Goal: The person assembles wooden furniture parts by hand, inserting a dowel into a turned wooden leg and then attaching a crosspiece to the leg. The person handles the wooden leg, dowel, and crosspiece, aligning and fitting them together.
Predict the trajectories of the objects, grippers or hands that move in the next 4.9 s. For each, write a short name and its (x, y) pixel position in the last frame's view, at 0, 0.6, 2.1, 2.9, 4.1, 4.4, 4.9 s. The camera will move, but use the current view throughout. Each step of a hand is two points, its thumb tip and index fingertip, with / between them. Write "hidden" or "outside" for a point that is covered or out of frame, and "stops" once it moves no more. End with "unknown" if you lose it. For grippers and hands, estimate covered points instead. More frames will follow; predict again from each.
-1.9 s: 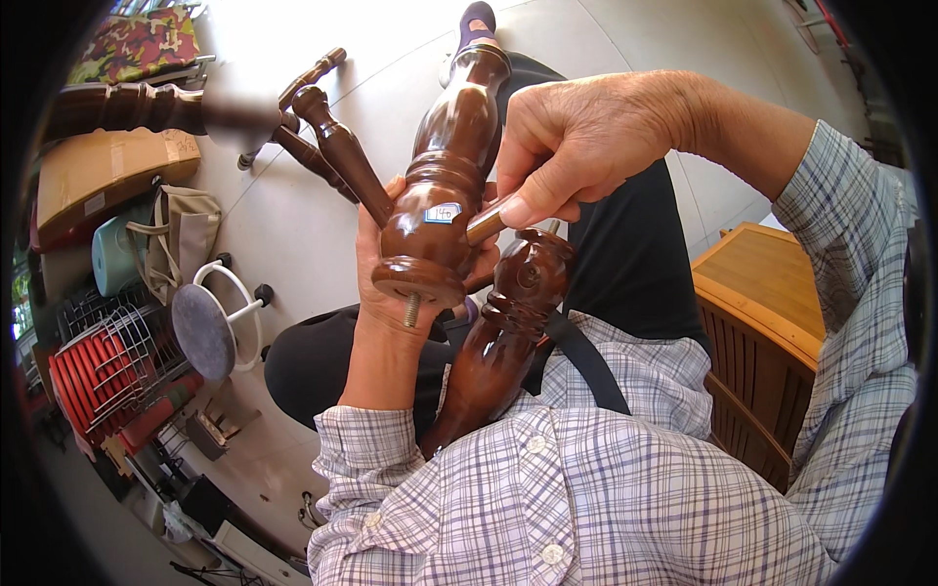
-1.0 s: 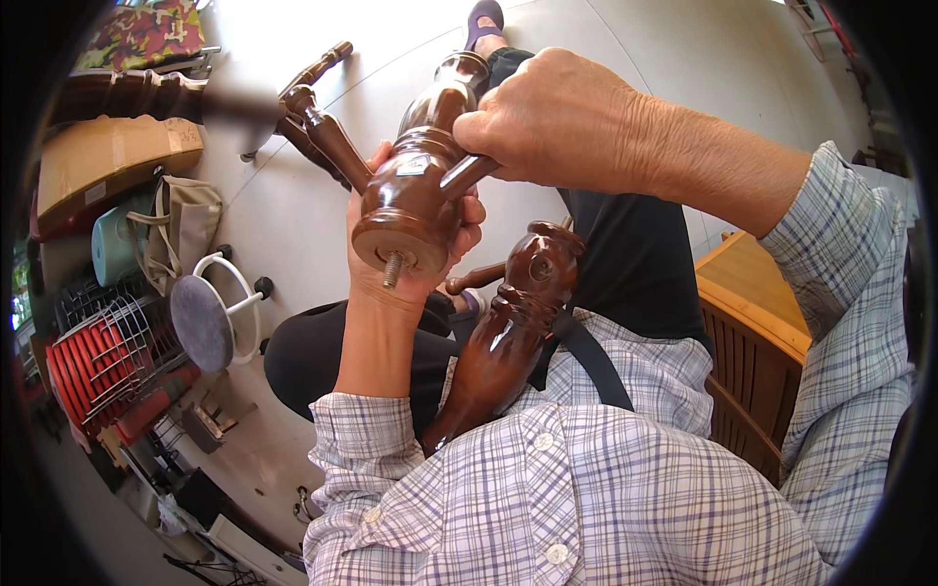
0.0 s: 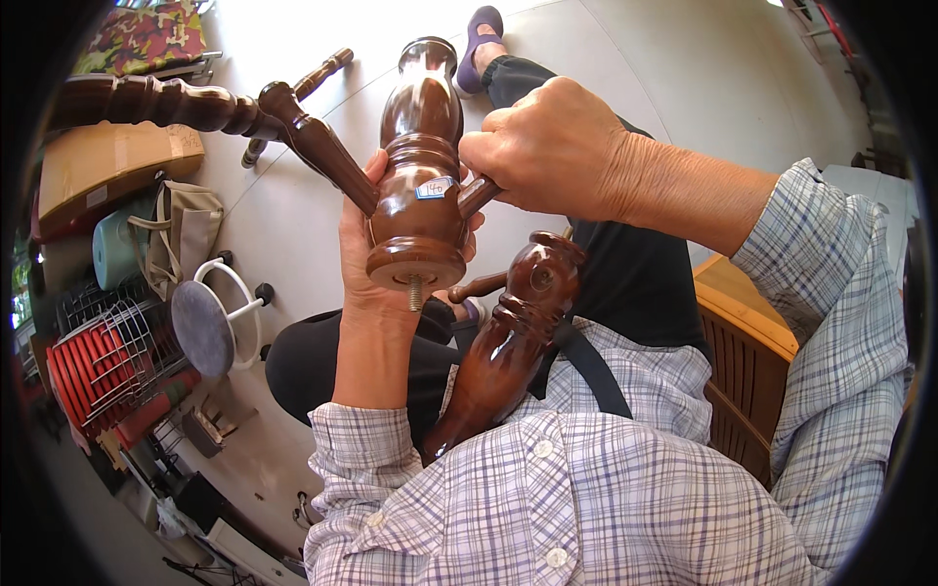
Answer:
turned wooden post with blue sticker: (422, 161) (427, 165) (443, 169) (340, 151) (307, 197) (305, 187) (301, 187)
dark wooden peg: (506, 174) (507, 169) (440, 110) (395, 64) (386, 143) (387, 126) (390, 131)
left hand: (369, 156)/(446, 153) (376, 158)/(448, 154) (402, 143)/(460, 156) (377, 135)/(339, 102) (371, 201)/(327, 161) (356, 183)/(315, 147) (356, 199)/(316, 151)
right hand: (486, 163)/(494, 150) (480, 171)/(495, 150) (444, 135)/(436, 135) (362, 87)/(381, 61) (331, 171)/(393, 206) (343, 144)/(371, 134) (329, 133)/(399, 192)

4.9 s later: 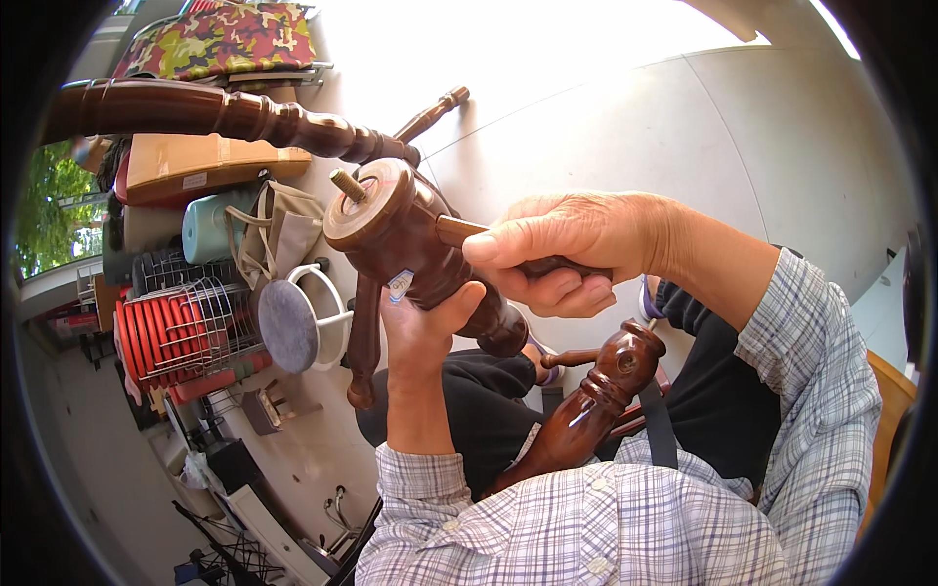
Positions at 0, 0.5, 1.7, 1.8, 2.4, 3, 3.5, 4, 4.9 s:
dark wooden peg: (525, 252) (517, 225) (518, 209) (524, 219) (518, 217) (511, 223) (521, 213) (514, 230) (520, 245)
left hand: (481, 288)/(443, 227) (480, 273)/(433, 220) (484, 263)/(450, 219) (482, 267)/(447, 220) (475, 269)/(441, 223) (473, 271)/(442, 224) (482, 266)/(447, 219) (473, 275)/(436, 220) (479, 279)/(446, 223)
right hand: (472, 247)/(525, 304) (472, 250)/(510, 255) (485, 208)/(507, 190) (475, 226)/(498, 202) (480, 229)/(507, 228) (479, 230)/(494, 235) (487, 227)/(508, 204) (480, 236)/(502, 260) (496, 216)/(506, 267)

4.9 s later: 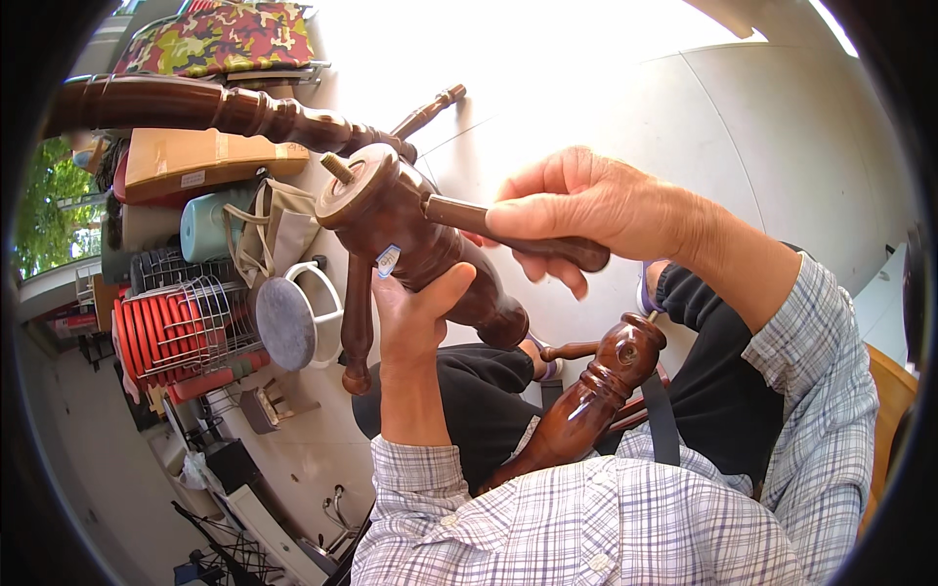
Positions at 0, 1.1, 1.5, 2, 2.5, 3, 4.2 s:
dark wooden peg: (517, 231) (527, 234) (533, 235) (538, 232) (525, 203) (532, 218) (524, 219)
right hand: (493, 201)/(503, 255) (493, 218)/(513, 280) (497, 174)/(487, 273) (496, 208)/(517, 243) (490, 207)/(503, 185) (497, 239)/(495, 229) (490, 230)/(494, 224)

